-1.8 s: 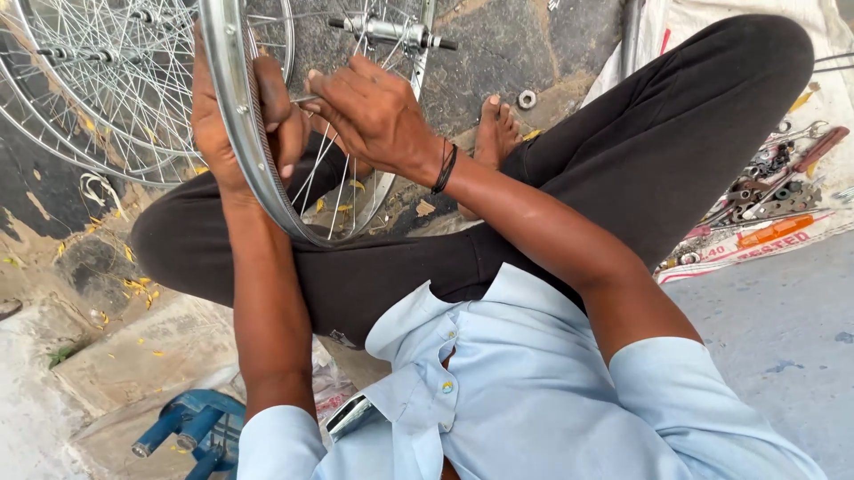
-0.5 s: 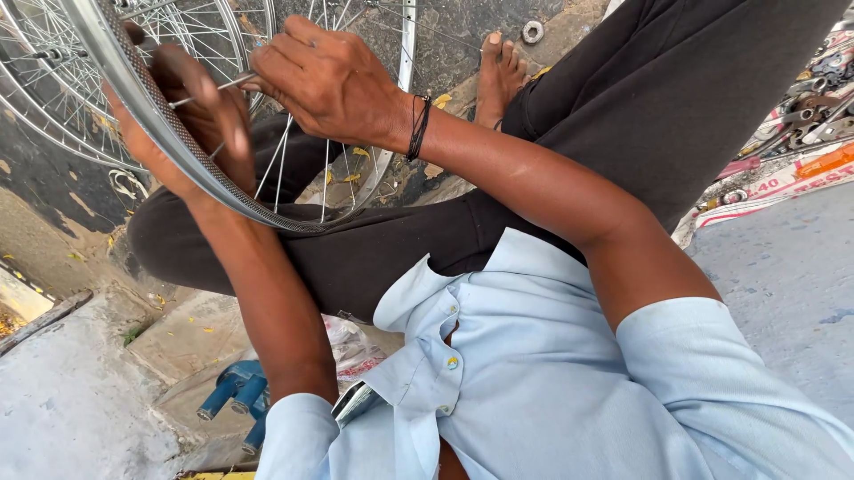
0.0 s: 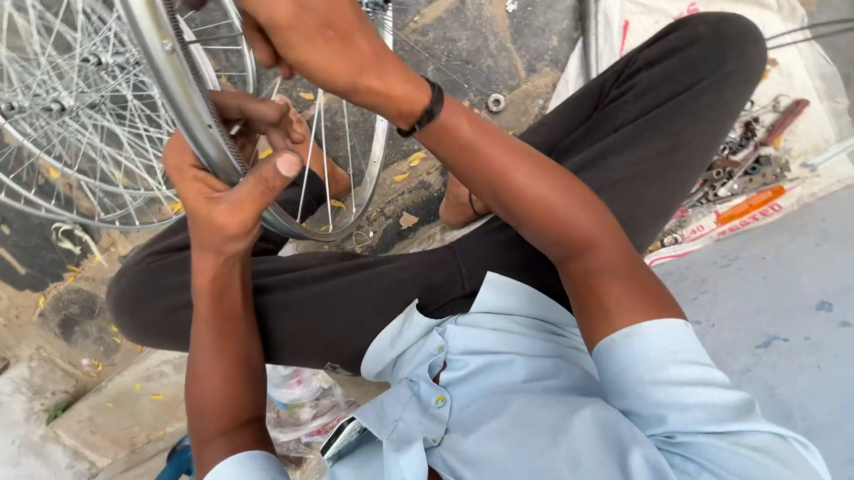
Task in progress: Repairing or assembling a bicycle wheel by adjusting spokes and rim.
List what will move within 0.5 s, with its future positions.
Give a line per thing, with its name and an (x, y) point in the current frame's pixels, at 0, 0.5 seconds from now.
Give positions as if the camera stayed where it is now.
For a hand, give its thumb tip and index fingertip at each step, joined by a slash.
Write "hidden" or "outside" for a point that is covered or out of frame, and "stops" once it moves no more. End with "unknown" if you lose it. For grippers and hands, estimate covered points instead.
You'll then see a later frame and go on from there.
partly laced silver bicycle wheel: (267, 73) outside
left hand: (299, 155)/(272, 106) (279, 97)/(194, 57)
right hand: outside/(273, 47) outside

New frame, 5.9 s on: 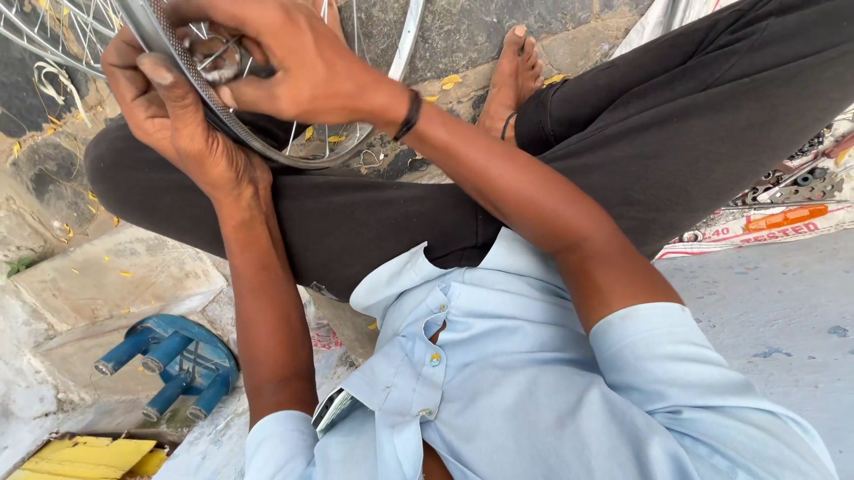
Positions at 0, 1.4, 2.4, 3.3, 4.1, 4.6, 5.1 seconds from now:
partly laced silver bicycle wheel: (274, 47) (289, 45) (314, 21) outside outside outside outside
round metal spoke key: (216, 56) (225, 61) hidden hidden (594, 44) stops
left hand: (158, 70)/(155, 32) (170, 71)/(187, 59) outside/(280, 22) outside outside outside outside

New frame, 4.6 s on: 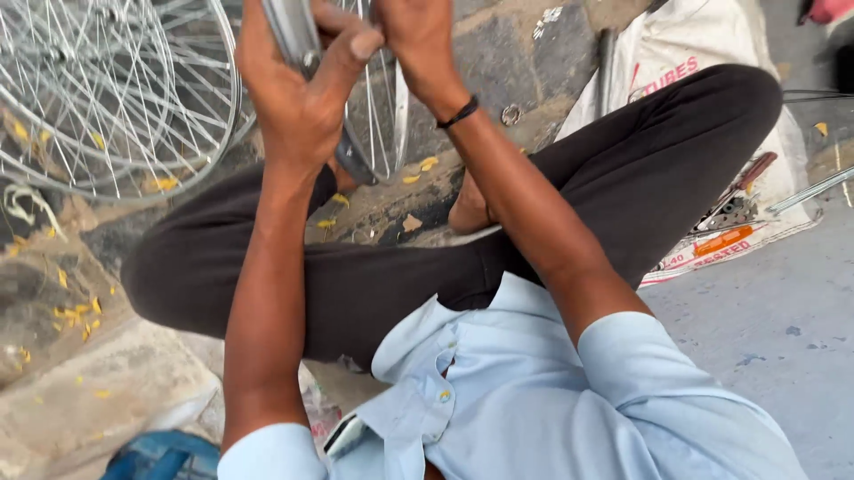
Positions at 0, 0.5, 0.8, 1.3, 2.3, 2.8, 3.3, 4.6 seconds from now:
partly laced silver bicycle wheel: (340, 60) (287, 62) (257, 9) outside (242, 37) (310, 76) (335, 66) (333, 41)
left hand: (352, 58)/(320, 1) (337, 95)/(270, 30) (333, 94)/(254, 41) (343, 81)/(283, 23) (339, 108)/(318, 63) (330, 98)/(312, 48) (358, 92)/(343, 41) (398, 96)/(347, 24)
right hand: outside/(385, 11) (514, 12)/(518, 20) (507, 41)/(514, 29) (515, 8)/(519, 5) (250, 69)/(246, 38) (365, 88)/(337, 75) (391, 66)/(369, 71) outside

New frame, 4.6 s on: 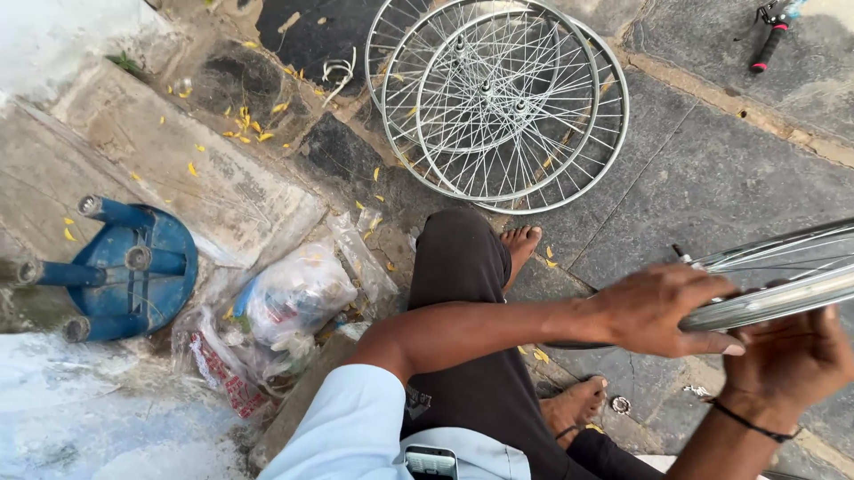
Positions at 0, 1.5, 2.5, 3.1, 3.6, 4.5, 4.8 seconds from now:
partly laced silver bicycle wheel: (734, 287) (793, 284) (763, 267) (733, 282) (687, 285) (726, 288) (700, 294)
small silver spoke nipple: hidden hidden hidden (807, 343) (730, 320) hidden hidden
left hand: (732, 352)/(743, 290) (759, 347)/(753, 310) (727, 338)/(744, 284) (721, 360)/(743, 306) (702, 370)/(731, 317) (727, 310)/(749, 276) (722, 294)/(748, 272)
right hand: (820, 308)/(789, 288) (666, 356)/(678, 357) (666, 334)/(668, 333) (820, 338)/outside (735, 332)/(766, 311) (711, 319)/(718, 282) (702, 312)/(724, 274)

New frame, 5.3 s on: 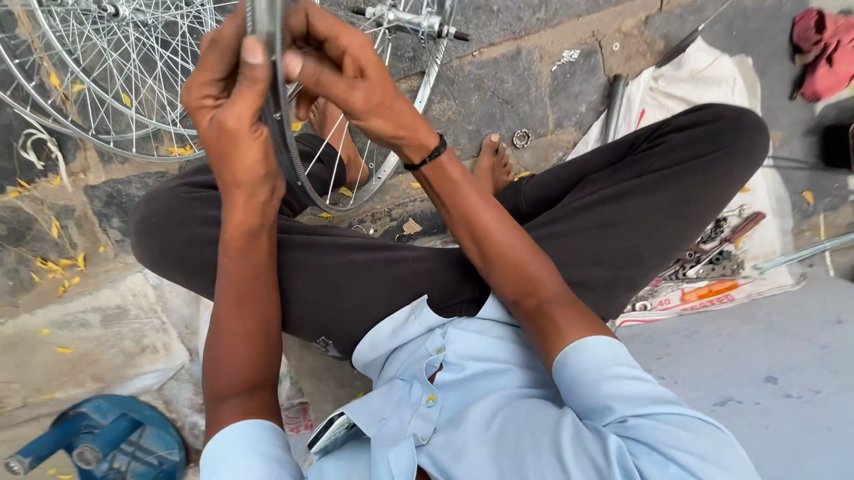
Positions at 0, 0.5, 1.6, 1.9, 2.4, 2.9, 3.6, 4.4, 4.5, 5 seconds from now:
partly laced silver bicycle wheel: (350, 67) (367, 67) (377, 8) (366, 12) (374, 8) (322, 4) outside (312, 31) (307, 52) (284, 84)
small silver spoke nipple: hidden hidden hidden hidden hidden hidden hidden (344, 22) (303, 55) hidden
left hand: (259, 50)/(262, 16) (270, 57)/(264, 16) (407, 83)/outside (410, 76)/outside (415, 73)/outside (388, 51)/outside (389, 79)/(349, 18) (380, 111)/(343, 39) (380, 116)/(340, 47) (378, 123)/(340, 73)
right hand: (306, 48)/(279, 47) (298, 64)/(284, 79) (413, 22)/outside outside/(438, 10) outside outside (537, 59)/(534, 49) outside (321, 44)/outside (322, 82)/(288, 24)

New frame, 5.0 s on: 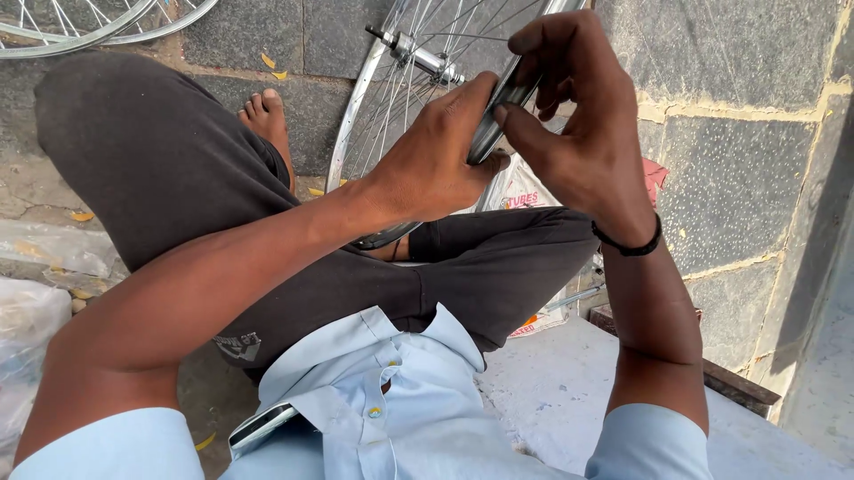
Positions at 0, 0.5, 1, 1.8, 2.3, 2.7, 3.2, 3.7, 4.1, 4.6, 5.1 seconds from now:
partly laced silver bicycle wheel: (440, 93) (449, 98) (457, 120) (455, 123) (501, 80) outside (532, 13) (498, 67) (458, 78) (457, 79) (456, 105)
left hand: (507, 160)/(497, 109) (477, 102)/(477, 51) (458, 102)/(457, 62) (435, 155)/(409, 92) (497, 111)/(489, 61) (525, 78)/(512, 21) (538, 103)/(516, 55) (528, 119)/(518, 79) (501, 111)/(495, 79) (439, 85)/(440, 35) (436, 81)/(429, 39)
right hand: (500, 113)/(521, 62) (489, 109)/(461, 72) (446, 104)/(410, 88) (448, 83)/(413, 75) unknown

